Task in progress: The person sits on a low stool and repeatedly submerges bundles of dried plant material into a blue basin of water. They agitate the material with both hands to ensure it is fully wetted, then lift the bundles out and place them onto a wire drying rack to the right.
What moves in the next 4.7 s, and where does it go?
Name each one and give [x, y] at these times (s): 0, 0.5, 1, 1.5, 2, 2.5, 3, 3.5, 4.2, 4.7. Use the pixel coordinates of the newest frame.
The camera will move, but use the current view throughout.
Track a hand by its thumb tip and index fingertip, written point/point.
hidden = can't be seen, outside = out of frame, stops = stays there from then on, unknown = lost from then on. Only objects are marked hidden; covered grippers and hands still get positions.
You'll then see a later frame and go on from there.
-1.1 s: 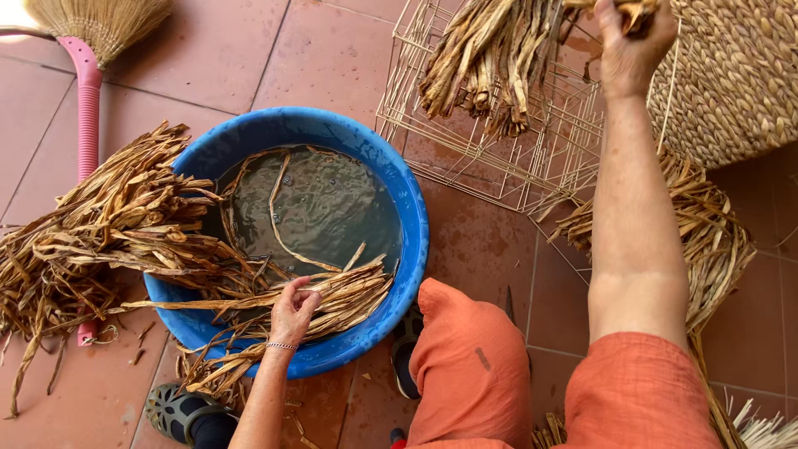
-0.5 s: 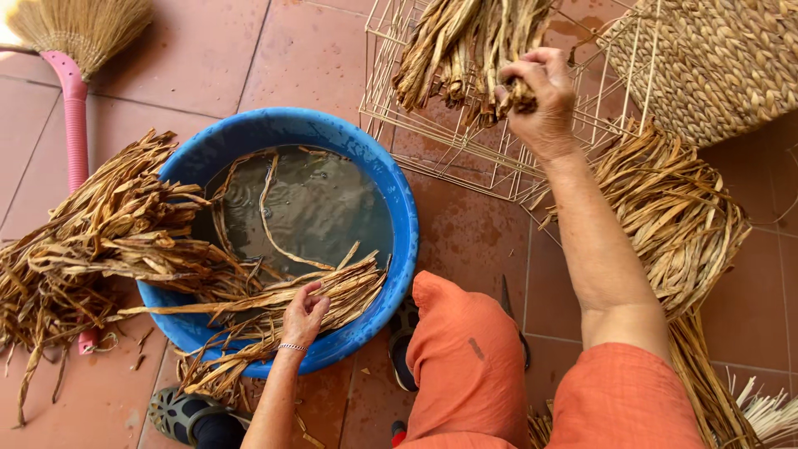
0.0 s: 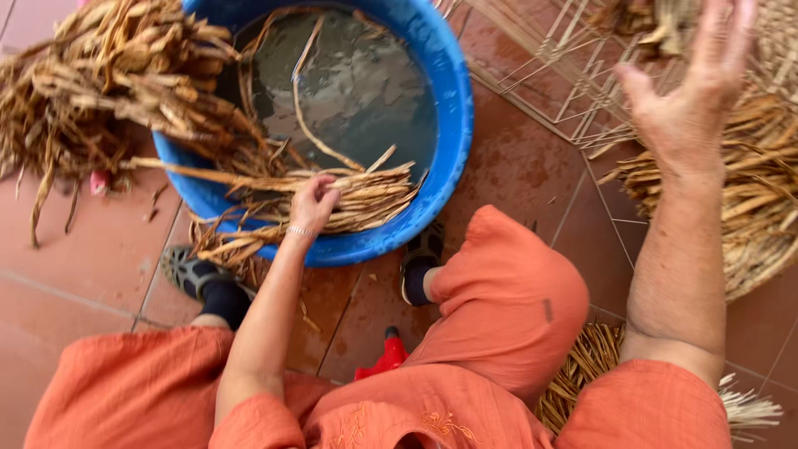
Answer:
small bunch of thin plant strands: hidden hidden [400, 153] [423, 82] [395, 95] [383, 130] [409, 122] [430, 126] [433, 133] [429, 127]
left hand: [338, 188]/[335, 177] [350, 167]/[355, 155] [411, 142]/[416, 143] [356, 125]/[353, 103] [389, 168]/[385, 164] [384, 139]/[381, 134] [404, 133]/[411, 140] [421, 141]/[420, 145] [345, 189]/[345, 192] [387, 187]/[390, 177]
right hand: [626, 81]/outside [591, 107]/[606, 93] [415, 129]/[404, 129] [473, 35]/[457, 39] [402, 122]/[394, 115] [391, 127]/[379, 124] [412, 102]/[397, 108] [448, 54]/[439, 60] [530, 45]/[514, 45] [491, 80]/[480, 75]

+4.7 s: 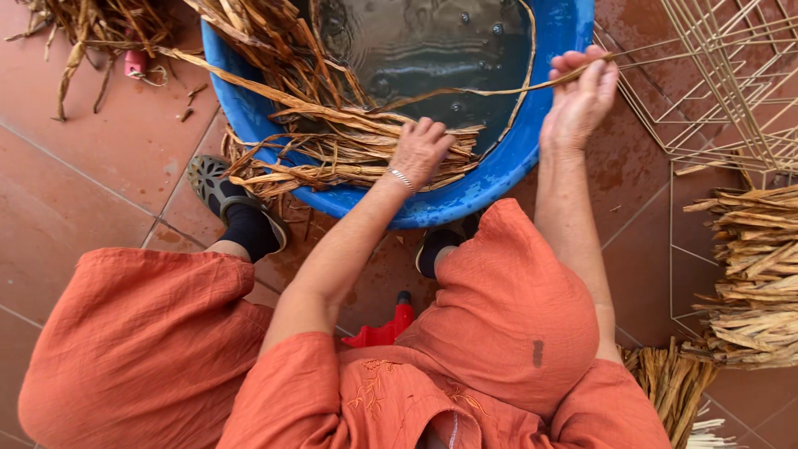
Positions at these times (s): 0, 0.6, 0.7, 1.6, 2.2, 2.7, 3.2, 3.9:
small bunch of thin plant strands: [511, 90] [484, 107] [494, 109] [513, 111] [539, 88] [564, 61] [479, 123] [500, 101]
long pale dried stalk: [274, 95] [274, 95] [274, 95] [274, 95] [274, 95] [274, 95] [280, 96] [352, 150]
left hand: [441, 146]/[447, 136] [475, 110]/[479, 117] [483, 110]/[483, 119] [457, 147]/[454, 155] [371, 133]/[368, 141] [361, 102]/[367, 93] [411, 109]/[412, 108] [498, 110]/[491, 120]
right hand: [609, 51]/[597, 40] [480, 99]/[460, 100] [491, 94]/[467, 98] [626, 15]/[597, 27] [757, 33]/[720, 28] [755, 69]/[731, 42] [510, 67]/[506, 63] [523, 65]/[502, 73]

